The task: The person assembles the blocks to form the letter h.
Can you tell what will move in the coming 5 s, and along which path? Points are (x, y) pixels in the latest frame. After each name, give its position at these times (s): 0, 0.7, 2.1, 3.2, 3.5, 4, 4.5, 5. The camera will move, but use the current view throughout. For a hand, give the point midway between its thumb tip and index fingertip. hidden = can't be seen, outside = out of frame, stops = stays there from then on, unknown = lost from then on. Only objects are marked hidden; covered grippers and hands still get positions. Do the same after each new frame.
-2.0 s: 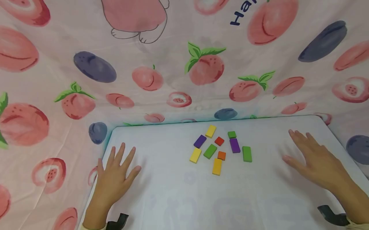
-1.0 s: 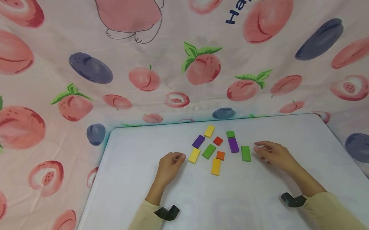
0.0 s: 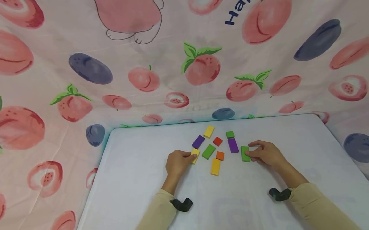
light yellow rectangular block: (195, 156) (195, 157) (187, 166) (184, 172) (186, 175) (189, 177) stops
green rectangular block: (246, 153) (246, 154) (216, 150) (187, 155) (186, 158) (191, 157) (189, 158) (190, 160)
left hand: (194, 155) (196, 155) (188, 161) (184, 168) (185, 170) (188, 172) stops
right hand: (247, 149) (246, 150) (217, 146) (188, 151) (187, 153) (191, 152) (190, 154) (190, 156)

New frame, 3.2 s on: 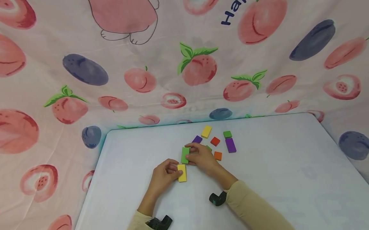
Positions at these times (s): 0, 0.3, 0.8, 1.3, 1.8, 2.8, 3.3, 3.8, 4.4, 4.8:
light yellow rectangular block: (182, 173) (183, 175) (187, 178) stops
green rectangular block: (185, 155) (183, 158) (189, 157) (187, 159) (187, 161) stops
left hand: (182, 168) (183, 171) (186, 173) (186, 173) (186, 173) (186, 174) (186, 174) (185, 175) (185, 175) (185, 171)
right hand: (186, 152) (184, 154) (188, 153) (187, 155) (188, 157) (188, 158) (187, 160) (187, 162) stops

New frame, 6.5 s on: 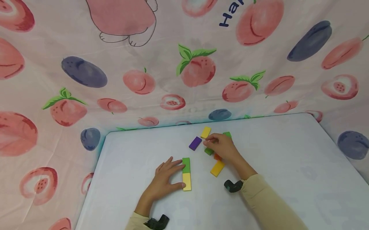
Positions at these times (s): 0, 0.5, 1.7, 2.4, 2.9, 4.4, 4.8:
green rectangular block: (209, 151) (210, 149) (210, 148) (208, 148) (204, 148) (187, 148) (187, 148)
right hand: (205, 142) (214, 144) (213, 145) (209, 145) (203, 143) (186, 143) (186, 143)

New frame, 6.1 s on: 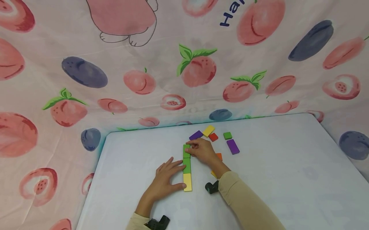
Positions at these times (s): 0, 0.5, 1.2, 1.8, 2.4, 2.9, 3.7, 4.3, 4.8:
right hand: (187, 147) (188, 148) (188, 148) (188, 148) (188, 148) (189, 145) (198, 133) (197, 134) (195, 134)

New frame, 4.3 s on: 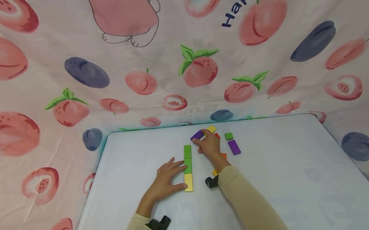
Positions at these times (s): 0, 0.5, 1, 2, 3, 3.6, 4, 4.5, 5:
purple rectangular block: (197, 136) (196, 136) (195, 136) (190, 137) (188, 139) stops
right hand: (198, 135) (196, 135) (196, 134) (191, 134) stops

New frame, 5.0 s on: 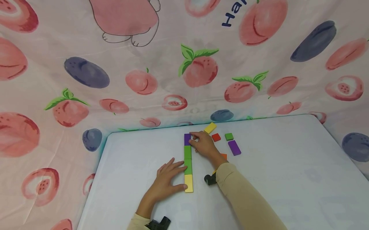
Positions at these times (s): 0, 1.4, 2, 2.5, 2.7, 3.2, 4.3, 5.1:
right hand: (190, 137) (191, 137) (196, 134) (212, 153) (216, 162) (219, 169) (222, 170) (224, 171)

